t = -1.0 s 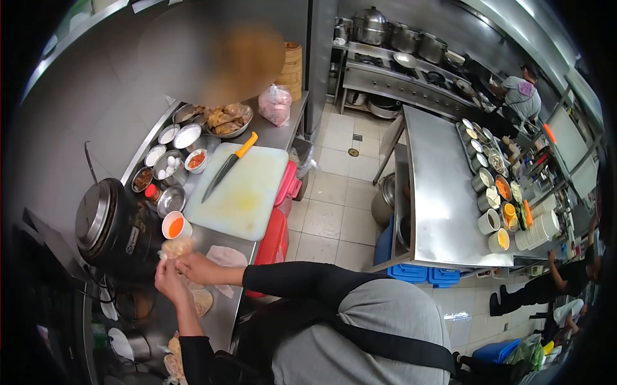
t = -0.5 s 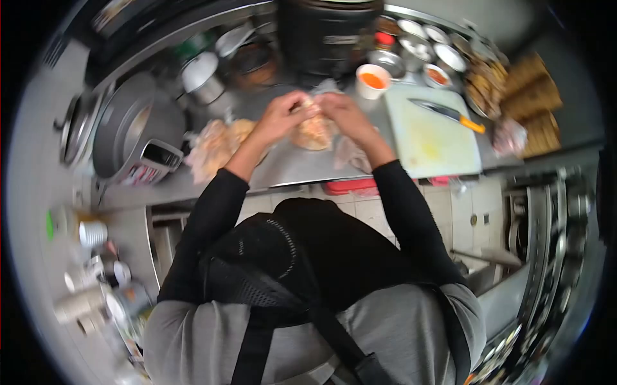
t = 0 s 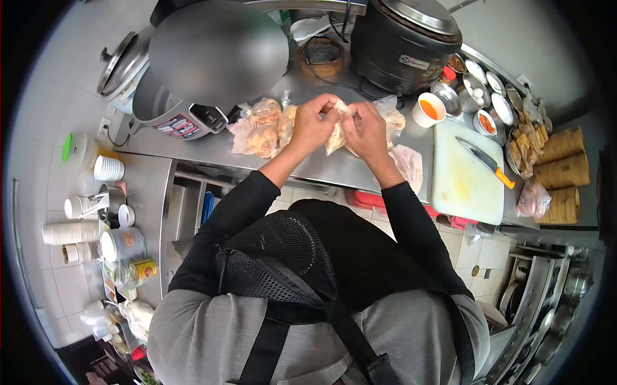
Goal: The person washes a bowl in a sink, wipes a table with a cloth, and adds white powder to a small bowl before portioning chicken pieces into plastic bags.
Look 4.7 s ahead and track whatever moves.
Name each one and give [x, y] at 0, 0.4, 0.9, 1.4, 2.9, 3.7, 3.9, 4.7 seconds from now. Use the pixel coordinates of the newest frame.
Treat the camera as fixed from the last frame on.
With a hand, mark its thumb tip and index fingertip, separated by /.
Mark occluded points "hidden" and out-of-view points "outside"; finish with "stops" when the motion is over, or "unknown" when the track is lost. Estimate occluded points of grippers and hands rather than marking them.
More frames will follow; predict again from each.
clear plastic bag of chicken: [335, 135] [326, 148] [324, 156] [321, 150] [325, 146] stops
clear plastic bag of chicken: [365, 139] [365, 139] [365, 139] [365, 139] [365, 139] [377, 149] [381, 150] [362, 155]
pink cloth: [408, 167] [408, 167] [408, 167] [408, 167] [309, 93] [330, 96] stops
left hand: [337, 110]/[340, 106] [324, 131]/[326, 128] [323, 151]/[321, 144] [325, 145]/[324, 138] [239, 134]/[243, 130] [378, 152]/[377, 134] [372, 152]/[375, 140] [366, 143]/[362, 141]
right hand: [347, 115]/[350, 112] [335, 126]/[332, 128] [330, 146]/[330, 141] [331, 141]/[330, 142] [320, 88]/[321, 78] [383, 148]/[386, 146] [397, 162]/[401, 164] [379, 148]/[379, 150]

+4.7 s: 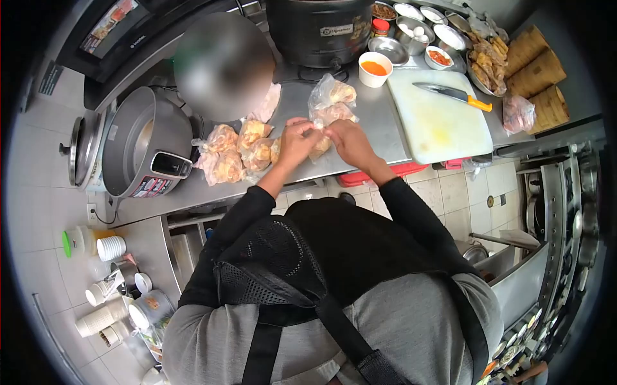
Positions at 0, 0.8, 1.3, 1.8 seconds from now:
clear plastic bag of chicken: [320, 142] [317, 147] [290, 113] [276, 115]
left hand: [319, 129]/[315, 129] [310, 137]/[313, 133] [296, 116]/[286, 111] [300, 133]/[300, 123]
right hand: [331, 129]/[333, 131] [325, 133]/[322, 135] [314, 102]/[313, 101] [332, 132]/[340, 120]

